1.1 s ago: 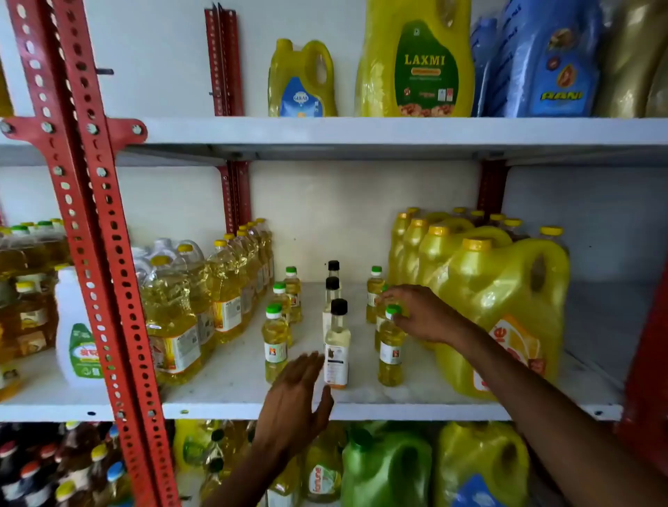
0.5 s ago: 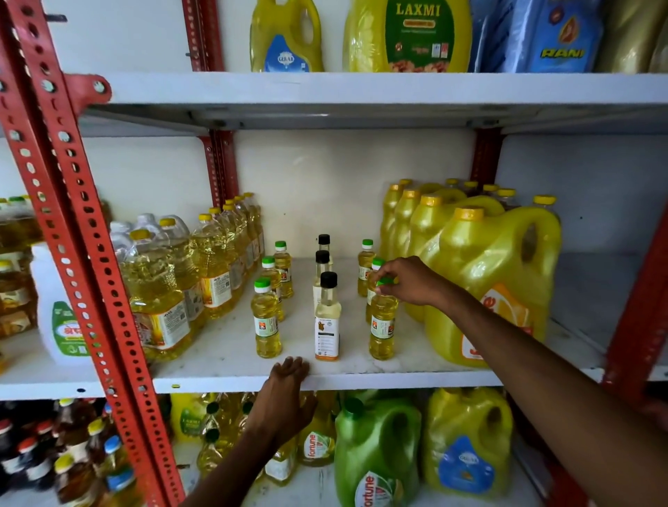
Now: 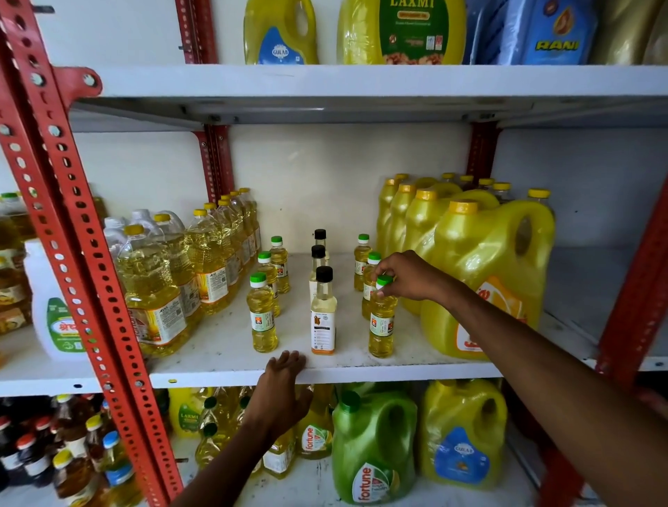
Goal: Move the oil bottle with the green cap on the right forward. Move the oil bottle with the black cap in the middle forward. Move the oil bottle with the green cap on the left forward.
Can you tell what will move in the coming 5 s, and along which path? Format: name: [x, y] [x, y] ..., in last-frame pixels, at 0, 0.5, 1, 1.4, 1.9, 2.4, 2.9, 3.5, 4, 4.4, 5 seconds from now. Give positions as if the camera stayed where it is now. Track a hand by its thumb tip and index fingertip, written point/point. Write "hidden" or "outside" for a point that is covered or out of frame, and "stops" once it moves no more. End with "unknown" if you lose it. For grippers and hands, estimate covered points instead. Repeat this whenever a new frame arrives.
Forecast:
small black-capped oil bottle: [324, 313] [324, 313] [324, 313] [322, 313] [317, 315] [318, 317] [318, 323] stops
left hand: [310, 387]/[303, 349] [310, 387]/[303, 348] [302, 387]/[294, 346] [287, 386]/[281, 348] [286, 388]/[279, 350] [287, 388]/[280, 350] [288, 389]/[280, 351] [288, 390]/[280, 352] [232, 384]/[224, 351] stops
right hand: [379, 298]/[373, 281] [381, 302]/[375, 284] [374, 301]/[375, 273] [309, 291]/[312, 264] [297, 292]/[316, 277] [307, 294]/[312, 278] [304, 299]/[313, 285] [304, 302]/[313, 286] [257, 276]/[265, 252] [255, 290]/[249, 279] [248, 298]/[248, 284]

